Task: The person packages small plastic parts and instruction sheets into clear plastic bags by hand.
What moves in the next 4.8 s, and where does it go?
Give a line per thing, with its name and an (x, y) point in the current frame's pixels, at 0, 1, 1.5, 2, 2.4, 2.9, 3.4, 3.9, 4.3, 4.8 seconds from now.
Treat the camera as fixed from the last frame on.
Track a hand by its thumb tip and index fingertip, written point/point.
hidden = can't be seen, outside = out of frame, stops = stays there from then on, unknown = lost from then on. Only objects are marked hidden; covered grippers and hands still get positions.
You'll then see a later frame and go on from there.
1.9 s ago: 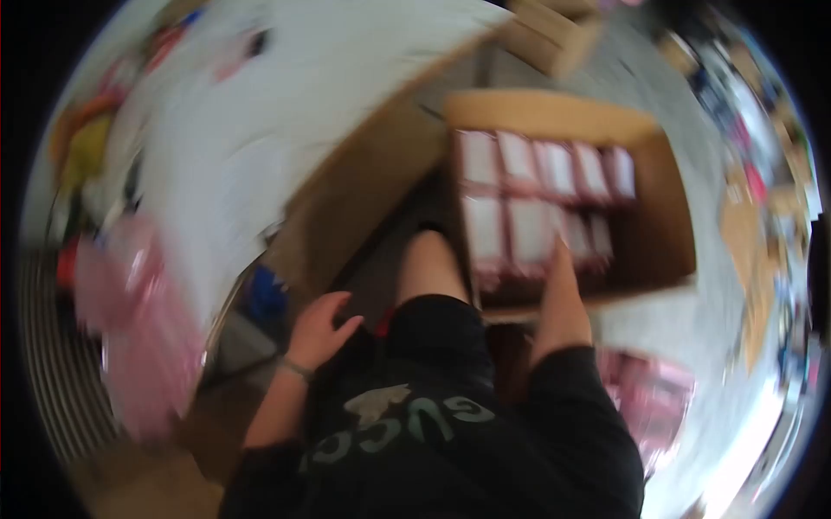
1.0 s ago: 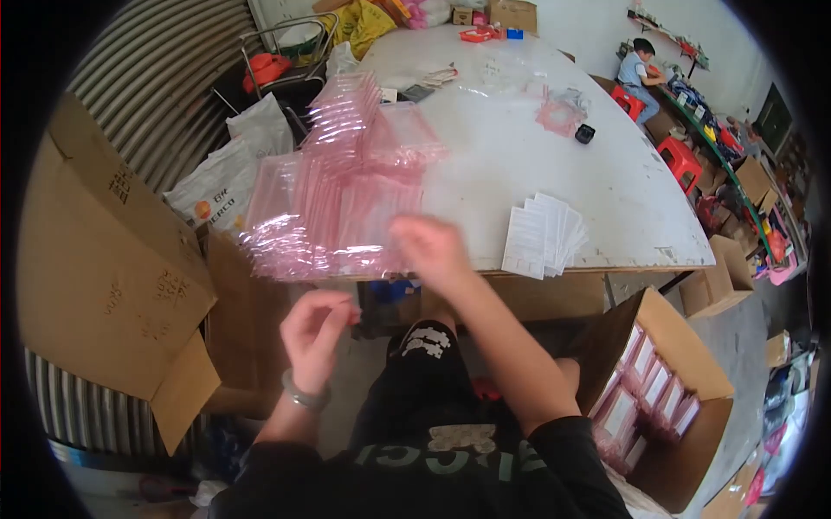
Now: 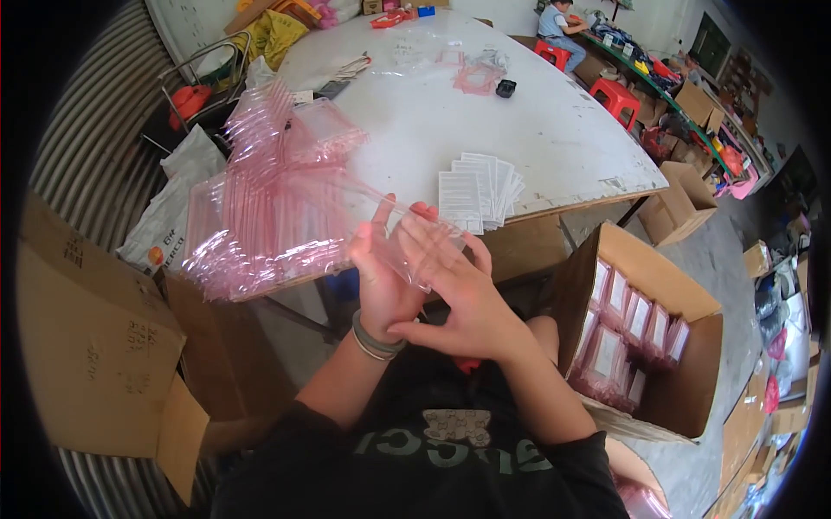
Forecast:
clear pink-edged plastic bag: (383, 223) (368, 214) (375, 217) (390, 211) (383, 212) (399, 215) (404, 222) (406, 219) (409, 223) (407, 211)
white printed instruction sheet: (458, 201) (470, 185) (508, 177) (478, 256) (466, 268) (401, 218) (405, 224) (406, 220) (409, 223) (407, 210)
left hand: (349, 219)/(400, 200) (318, 196)/(385, 195) (325, 198)/(393, 197) (337, 191)/(411, 187) (339, 201)/(408, 193) (353, 217)/(430, 194) (373, 232)/(442, 205) (369, 235)/(443, 207) (375, 237)/(434, 210) (376, 214)/(451, 199)
right hand: (396, 331)/(407, 244) (486, 209)/(486, 208) (537, 211)/(534, 198) (553, 273)/(549, 242) (536, 290)/(535, 254) (460, 283)/(459, 255) (444, 283)/(449, 259) (442, 285)/(447, 264) (435, 283)/(441, 265) (449, 269)/(440, 234)

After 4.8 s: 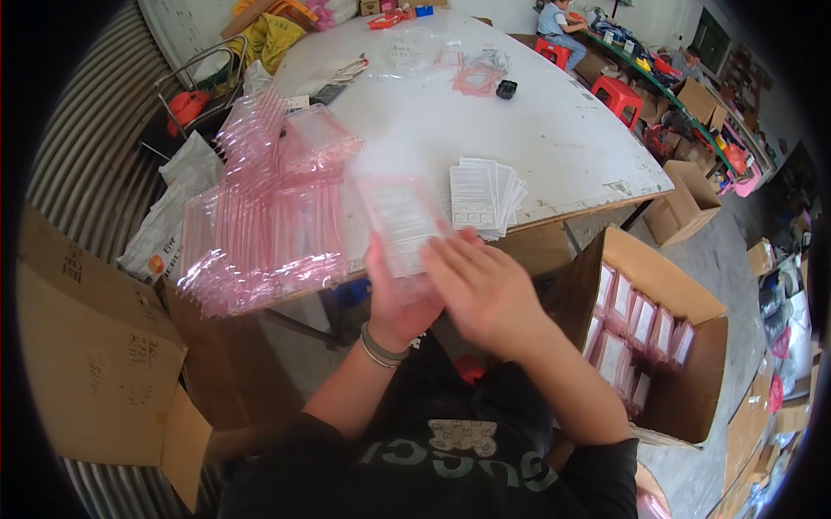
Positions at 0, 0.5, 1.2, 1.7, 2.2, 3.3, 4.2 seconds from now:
clear pink-edged plastic bag: (403, 227) (545, 188) stops
white printed instruction sheet: (403, 227) (545, 187) stops
clear pink-edged plastic bag: (312, 227) (306, 224) (386, 255) (406, 259) (392, 246) (390, 241) (383, 245)
left hand: (371, 232)/(449, 215) (323, 248)/(275, 224) (348, 233)/(415, 219) (349, 232)/(423, 215) (351, 245)/(427, 228) (360, 241)/(412, 214) (338, 230)/(401, 224)
right hand: (447, 291)/(436, 255) (496, 214)/(492, 180) (428, 280)/(416, 255) (438, 286)/(437, 267) (386, 370)/(400, 289) (398, 339)/(425, 238) (487, 237)/(483, 232)

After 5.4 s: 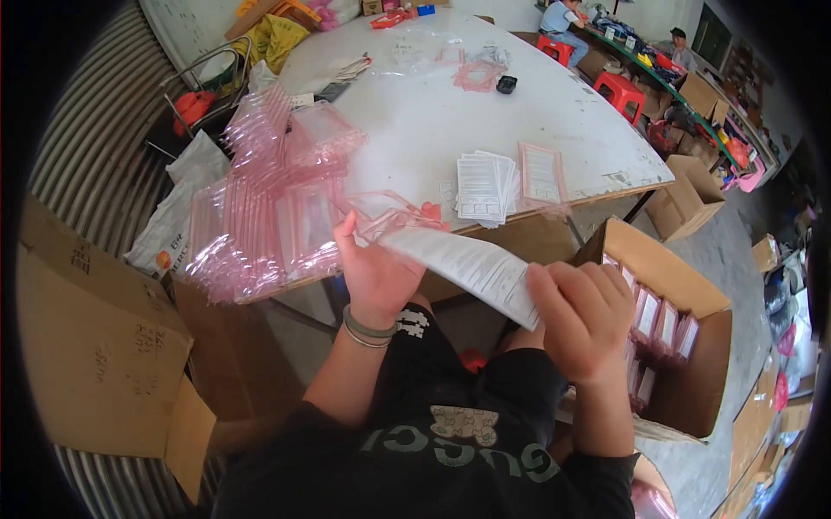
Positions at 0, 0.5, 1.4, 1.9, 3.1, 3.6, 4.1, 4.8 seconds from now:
clear pink-edged plastic bag: (390, 217) (380, 219) (402, 227) (426, 240) (442, 248) (438, 249) (413, 243) (425, 239)
white printed instruction sheet: (467, 266) (449, 278) (417, 246) (430, 240) (444, 249) (440, 249) (415, 246) (427, 240)
left hand: (348, 211)/(404, 194) (336, 222)/(399, 189) (382, 243)/(444, 211) (391, 251)/(454, 214) (410, 261)/(466, 227) (418, 259)/(471, 231) (368, 232)/(422, 211) (379, 232)/(449, 206)
right hand: (545, 296)/(546, 259) (520, 333)/(512, 294) (479, 298)/(484, 274) (474, 294)/(484, 281) (470, 314)/(476, 295) (473, 300)/(458, 277) (486, 335)/(478, 300) (453, 331)/(446, 297)

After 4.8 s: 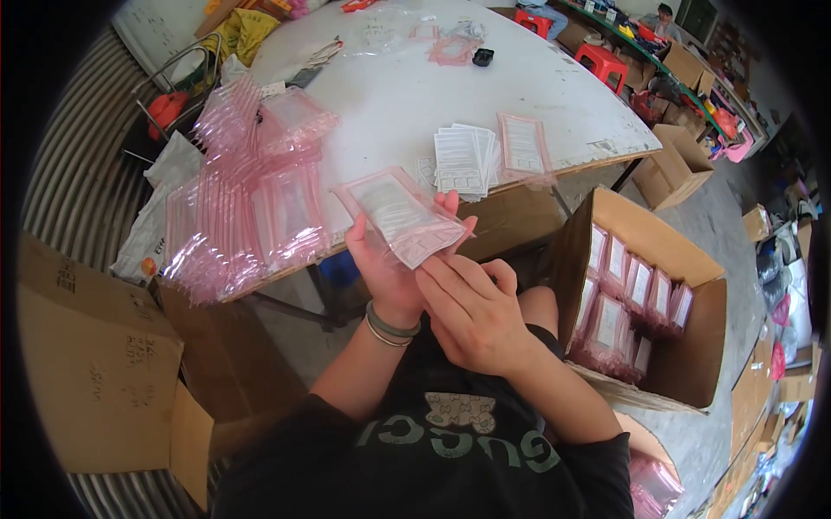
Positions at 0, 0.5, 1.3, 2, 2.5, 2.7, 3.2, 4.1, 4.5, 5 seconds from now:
clear pink-edged plastic bag: (400, 217) (414, 211) (402, 220) (407, 224) (406, 223) (425, 217) (521, 143) stops
white printed instruction sheet: (403, 218) (416, 213) (403, 221) (409, 224) (407, 223) (426, 218) (521, 141) stops
clear pink-edged plastic bag: (288, 214) (288, 214) (288, 214) (288, 214) (288, 214) (288, 214) (287, 202) (327, 213) (357, 213) (356, 210)
left hand: (353, 213)/(425, 180) (378, 215)/(448, 189) (342, 212)/(413, 180) (391, 218)/(441, 194) (387, 221)/(443, 194) (402, 201)/(473, 190) (312, 208)/(274, 204) (296, 206)/(338, 195) (302, 196)/(370, 173) (298, 204)/(358, 183)
right hand: (437, 313)/(426, 277) (427, 287)/(420, 256) (474, 273)/(465, 248) (467, 265)/(470, 249) (468, 289)/(457, 260) (481, 279)/(475, 242) (545, 166)/(537, 141) (389, 243)/(386, 226) (404, 259)/(400, 236) (402, 253)/(405, 223)

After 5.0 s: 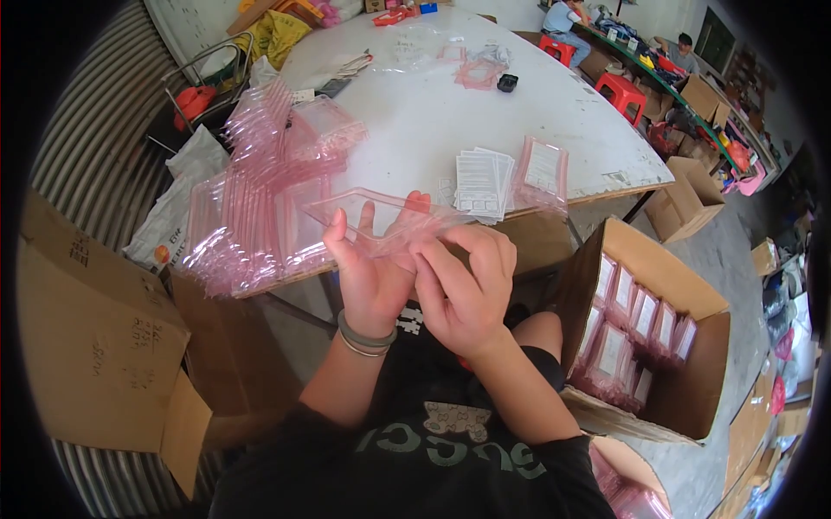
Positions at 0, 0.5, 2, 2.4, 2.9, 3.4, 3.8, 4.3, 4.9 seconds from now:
clear pink-edged plastic bag: (383, 222) (348, 230) (327, 212) (328, 187) (393, 172) (401, 185) (371, 198) (357, 208) (361, 207)
left hand: (328, 211)/(384, 197) (312, 230)/(375, 189) (326, 228)/(381, 180) (324, 201)/(375, 177) (360, 186)/(413, 178) (370, 189)/(414, 193) (322, 190)/(385, 183) (314, 200)/(372, 188) (316, 197)/(376, 184)
right hand: (422, 266)/(430, 239) (391, 353)/(400, 265) (368, 312)/(365, 232) (354, 284)/(355, 205) (440, 205)/(441, 180) (445, 222)/(447, 211) (478, 210)/(488, 191) (484, 224)/(488, 220) (487, 209)/(490, 208)

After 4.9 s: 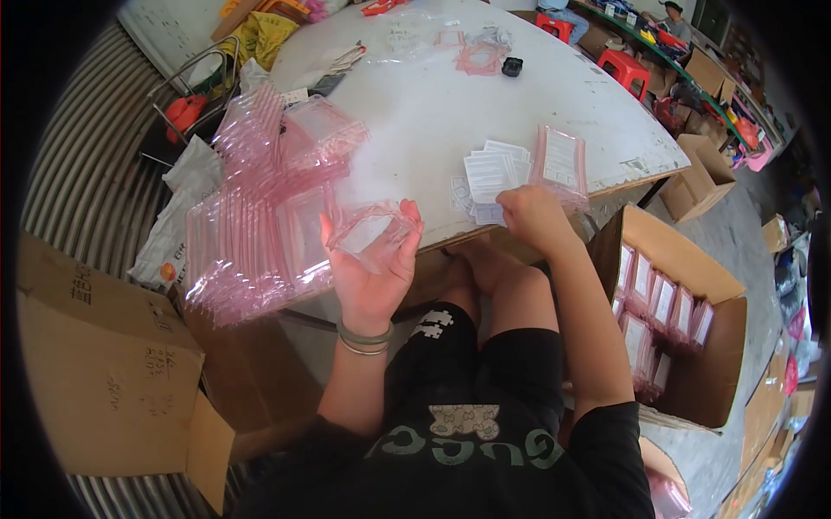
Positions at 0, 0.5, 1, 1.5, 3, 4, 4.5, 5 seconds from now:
clear pink-edged plastic bag: (371, 231) (367, 232) (366, 234) (369, 234) (384, 238) (375, 233) (558, 141) (562, 155)
white printed instruction sheet: (490, 179) (497, 172) (503, 174) (529, 173) (394, 247) (373, 229) (558, 137) (561, 150)
left hand: (319, 218)/(385, 198) (316, 217)/(383, 198) (312, 222)/(382, 201) (316, 221)/(382, 199) (334, 239)/(415, 211) (327, 269)/(408, 201) (352, 204)/(317, 183) (337, 229)/(293, 214)
right hand: (506, 211)/(508, 210) (517, 197)/(509, 179) (521, 209)/(520, 205) (534, 199)/(533, 196) (438, 311)/(434, 292) (435, 300)/(436, 274) (578, 193)/(577, 157) (509, 261)/(511, 247)

